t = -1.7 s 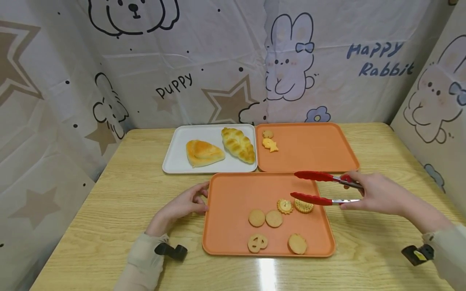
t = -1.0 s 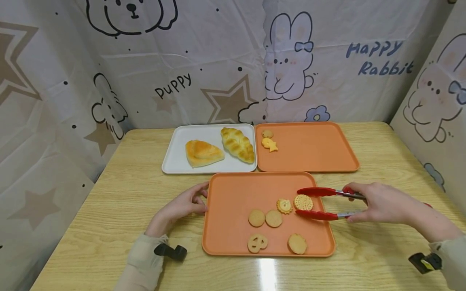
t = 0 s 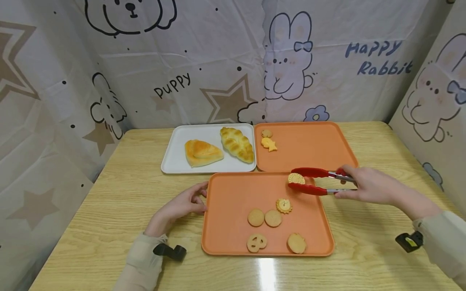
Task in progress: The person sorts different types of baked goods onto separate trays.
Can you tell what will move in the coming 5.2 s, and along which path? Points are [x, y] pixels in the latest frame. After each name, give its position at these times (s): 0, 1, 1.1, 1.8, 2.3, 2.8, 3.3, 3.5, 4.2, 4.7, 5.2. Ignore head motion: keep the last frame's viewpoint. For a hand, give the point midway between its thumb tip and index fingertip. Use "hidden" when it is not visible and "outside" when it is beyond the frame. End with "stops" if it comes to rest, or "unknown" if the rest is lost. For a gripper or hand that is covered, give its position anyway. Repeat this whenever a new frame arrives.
red-tipped metal tongs: [331, 183] [318, 156] [317, 154] [306, 143] [301, 138] [302, 139] [310, 142] [316, 149] [321, 172] [324, 195] [324, 207]
round embossed yellow biscuit: [296, 179] [290, 149] [289, 147] [284, 136] stops
right hand: [333, 186] [320, 160] [319, 157] [307, 147] [301, 144] [301, 143] [311, 147] [317, 154] [324, 176] [326, 197] [325, 208]

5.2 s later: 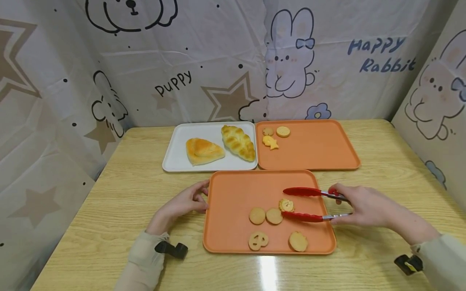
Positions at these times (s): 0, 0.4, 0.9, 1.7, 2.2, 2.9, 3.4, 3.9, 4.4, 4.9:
red-tipped metal tongs: [325, 205] [325, 207] [324, 206] [321, 177] [320, 158] [314, 151] [313, 150] [316, 152] [322, 168] [322, 188]
lion-face cookie: [287, 206] [287, 206] [286, 205] [286, 172] [288, 153] [287, 143] stops
right hand: [326, 207] [325, 207] [325, 206] [323, 180] [321, 163] [315, 155] [315, 155] [318, 157] [324, 172] [324, 192]

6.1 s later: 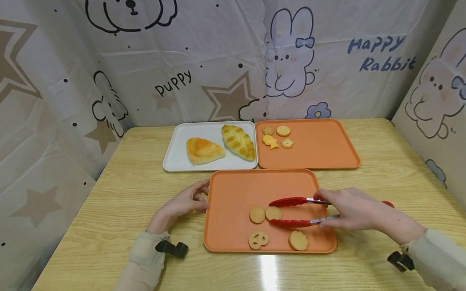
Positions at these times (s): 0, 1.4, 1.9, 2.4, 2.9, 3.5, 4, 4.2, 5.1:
red-tipped metal tongs: [312, 211] [307, 166] [301, 160] [301, 161] [303, 176] [297, 202] [292, 210] [292, 211] [296, 203]
plain round cookie: [274, 213] [275, 160] [271, 153] stops
plain round cookie: [257, 214] [257, 214] [257, 214] [257, 214] [257, 214] [257, 214] [257, 214] [259, 214] [263, 204]
right hand: [313, 212] [308, 170] [303, 164] [304, 165] [305, 180] [298, 202] [294, 209] [294, 210] [299, 204]

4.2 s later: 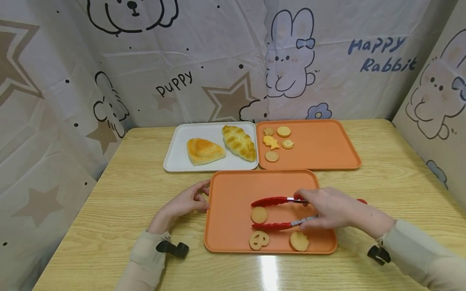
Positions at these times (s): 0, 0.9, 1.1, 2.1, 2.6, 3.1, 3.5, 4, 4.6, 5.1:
red-tipped metal tongs: [293, 211] [297, 204] [301, 199] [317, 171] [318, 162] [318, 160] [317, 160] [319, 163] [313, 183] [305, 208]
plain round cookie: [259, 214] [264, 205] [268, 199] [286, 166] [290, 156] [291, 152] [290, 155] stops
right hand: [294, 211] [299, 204] [303, 199] [319, 175] [320, 165] [319, 162] [318, 163] [321, 167] [315, 186] [306, 207]

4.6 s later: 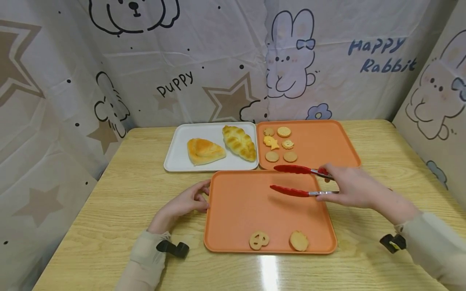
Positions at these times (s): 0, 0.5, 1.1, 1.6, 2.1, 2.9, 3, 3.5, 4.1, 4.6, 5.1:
red-tipped metal tongs: [313, 183] [305, 208] [300, 219] [296, 213] [297, 218] [303, 208] [305, 208] [310, 204] [317, 182] [328, 165] [334, 152]
pretzel-shaped cookie: [259, 240] [259, 240] [258, 240] [262, 226] [263, 227] [271, 214] [272, 212] [274, 207] [282, 180] [294, 159] [304, 145]
right hand: [315, 186] [307, 207] [300, 216] [298, 213] [298, 217] [305, 210] [307, 210] [311, 205] [319, 184] [330, 169] [335, 154]

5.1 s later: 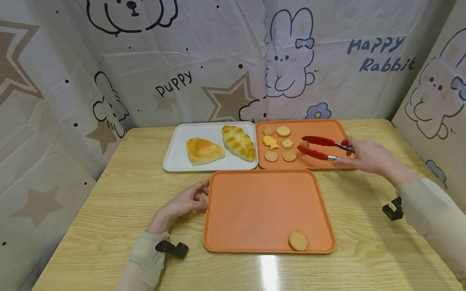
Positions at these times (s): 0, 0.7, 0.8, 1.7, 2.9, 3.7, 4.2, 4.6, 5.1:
red-tipped metal tongs: [333, 151] [329, 143] [327, 143] [335, 148] [344, 199] [346, 232] [333, 214] [334, 217] [332, 214]
round cookie with bumpy edge: [298, 240] [298, 240] [298, 240] [298, 240] [298, 240] [298, 240] [292, 220] [291, 215] [290, 209]
right hand: [334, 154] [329, 147] [328, 147] [335, 152] [345, 200] [347, 232] [335, 215] stops

